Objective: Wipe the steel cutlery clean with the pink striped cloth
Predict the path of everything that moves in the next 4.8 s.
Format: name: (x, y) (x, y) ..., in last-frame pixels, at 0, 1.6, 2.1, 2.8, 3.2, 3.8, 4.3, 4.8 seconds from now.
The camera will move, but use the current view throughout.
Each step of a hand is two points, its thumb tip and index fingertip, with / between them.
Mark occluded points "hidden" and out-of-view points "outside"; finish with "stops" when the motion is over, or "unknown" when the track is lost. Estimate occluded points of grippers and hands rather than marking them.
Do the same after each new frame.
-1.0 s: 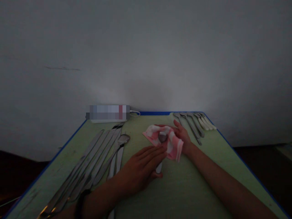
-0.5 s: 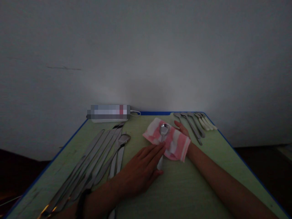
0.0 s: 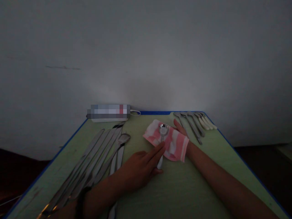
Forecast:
steel spoon: (162, 142) (164, 143) (161, 138) (161, 143) (162, 144) (163, 140) (156, 135) (157, 138)
pink and white striped cloth: (169, 141) (169, 139) (169, 142) (168, 142) (168, 139) (170, 134) (167, 130) (165, 135)
left hand: (158, 171)/(166, 150) (159, 170)/(167, 152) (156, 163)/(164, 149) (158, 170)/(165, 154) (160, 172)/(165, 154) (156, 162)/(162, 144) (150, 147)/(152, 158) (151, 148)/(152, 161)
right hand: (174, 121)/(158, 129) (175, 121)/(157, 127) (172, 122)/(156, 130) (173, 122)/(157, 129) (176, 120)/(158, 126) (174, 123)/(169, 124) (171, 122)/(167, 122) (166, 128)/(165, 125)

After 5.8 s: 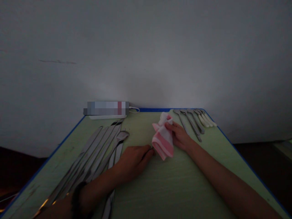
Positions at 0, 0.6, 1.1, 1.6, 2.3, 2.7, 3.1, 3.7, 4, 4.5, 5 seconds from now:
steel spoon: (153, 145) (153, 149) (154, 145) (155, 140) (149, 138) (151, 143) (150, 142) (154, 132) (155, 144) (168, 144) (159, 145)
pink and white striped cloth: (163, 136) (161, 132) (160, 135) (161, 127) (161, 128) (159, 128) (157, 127) (158, 130) (155, 128) (160, 127) (157, 127)
left hand: (153, 152)/(153, 158) (153, 152)/(151, 162) (152, 152)/(152, 156) (150, 147)/(151, 156) (145, 138)/(150, 148) (151, 145)/(151, 155) (150, 144)/(153, 146) (152, 146)/(152, 143) (155, 154)/(153, 157) (156, 157)/(156, 162) (156, 157)/(150, 162)
right hand: (165, 125)/(165, 125) (167, 122)/(164, 124) (164, 124)/(163, 125) (169, 119)/(164, 122) (171, 117)/(165, 117) (169, 119)/(165, 118) (167, 121)/(168, 119) (167, 126)/(163, 127) (166, 122)/(162, 122) (167, 121)/(166, 120) (166, 121)/(165, 119)

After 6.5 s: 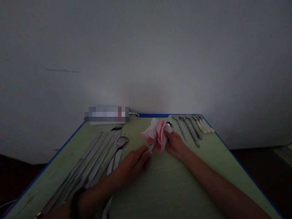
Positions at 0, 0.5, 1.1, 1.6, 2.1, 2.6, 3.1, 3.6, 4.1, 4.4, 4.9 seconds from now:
steel spoon: (154, 144) (152, 132) (154, 145) (157, 145) (162, 128) (156, 147) (155, 146) (155, 148) (155, 147) (155, 149) (155, 147)
pink and white striped cloth: (156, 134) (159, 134) (159, 137) (160, 139) (156, 143) (161, 135) (160, 138) (159, 140) (161, 135) (159, 139) (162, 135)
left hand: (150, 152)/(148, 165) (144, 142)/(144, 155) (150, 152)/(150, 163) (153, 157)/(151, 167) (150, 151)/(151, 159) (153, 158)/(149, 167) (153, 157)/(149, 168) (153, 157)/(152, 164) (152, 156)/(149, 167) (153, 158)/(153, 163) (151, 154)/(148, 166)
right hand: (164, 130)/(162, 131) (166, 128)/(162, 127) (164, 128)/(162, 128) (166, 128)/(163, 132) (159, 134)/(157, 137) (169, 125)/(165, 127) (163, 132)/(164, 130) (165, 128)/(163, 131) (175, 123)/(163, 124) (164, 128)/(162, 130) (171, 124)/(164, 125)

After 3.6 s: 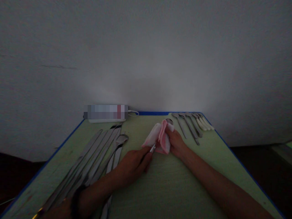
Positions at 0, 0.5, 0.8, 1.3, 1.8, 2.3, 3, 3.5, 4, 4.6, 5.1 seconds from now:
steel spoon: (155, 145) (154, 145) (155, 147) (154, 144) (153, 145) (151, 143) (151, 141) (154, 145) (155, 148) (153, 150) (153, 151)
pink and white striped cloth: (159, 137) (161, 132) (159, 137) (162, 133) (161, 135) (159, 130) (157, 126) (159, 129) (158, 133) (156, 134) (157, 136)
left hand: (152, 155)/(152, 162) (152, 154)/(149, 165) (152, 156)/(153, 161) (151, 152)/(148, 164) (150, 152)/(147, 164) (146, 151)/(142, 164) (147, 150)/(142, 163) (150, 155)/(146, 165) (150, 161)/(147, 168) (153, 160)/(148, 165) (153, 160)/(149, 164)
right hand: (165, 125)/(163, 129) (175, 121)/(163, 122) (164, 126)/(162, 128) (171, 121)/(164, 123) (167, 123)/(163, 126) (166, 130)/(162, 130) (167, 125)/(163, 125) (169, 122)/(164, 123) (165, 126)/(161, 125) (164, 128)/(161, 127) (163, 130)/(161, 127)

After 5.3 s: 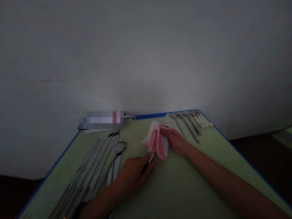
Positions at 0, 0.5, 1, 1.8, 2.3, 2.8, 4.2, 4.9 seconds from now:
steel spoon: (152, 156) (153, 156) (153, 156) (157, 152) (157, 152) (158, 152) (165, 150) (161, 152)
pink and white striped cloth: (156, 140) (156, 140) (156, 140) (157, 136) (157, 137) (157, 139) (193, 154) (191, 160)
left hand: (154, 165)/(150, 170) (154, 165)/(150, 171) (154, 164)/(149, 172) (154, 167)/(151, 175) (153, 167)/(148, 176) (154, 163)/(149, 173) (145, 148)/(147, 161) (143, 150)/(142, 164)
right hand: (161, 130)/(158, 133) (161, 131)/(159, 133) (162, 129)/(158, 132) (165, 125)/(161, 129) (164, 126)/(160, 131) (164, 130)/(162, 137) (178, 151)/(187, 155) (177, 153)/(189, 154)

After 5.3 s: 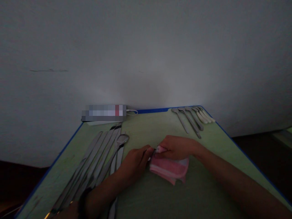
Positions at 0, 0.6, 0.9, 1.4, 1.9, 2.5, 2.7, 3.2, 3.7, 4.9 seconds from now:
steel spoon: (156, 150) (158, 151) (159, 151) (155, 151) (155, 150) (156, 150) (156, 150) (168, 145) (149, 142) hidden
pink and white striped cloth: (169, 165) (172, 159) (178, 159) (171, 160) (171, 156) (171, 156) (172, 157) (189, 150) (170, 153) (157, 129)
left hand: (152, 149)/(150, 162) (157, 157)/(153, 158) (155, 157)/(154, 156) (155, 156)/(154, 158) (155, 153)/(153, 155) (155, 153)/(153, 155) (156, 153)/(154, 155) (155, 148)/(154, 151) (147, 141)/(150, 141) unknown
right hand: (157, 159)/(166, 161) (163, 157)/(167, 155) (165, 155)/(173, 154) (159, 157)/(166, 157) (161, 151)/(165, 148) (161, 151)/(165, 150) (159, 155)/(163, 153) (177, 147)/(181, 147) (159, 144)/(166, 147) (167, 121)/(157, 123)

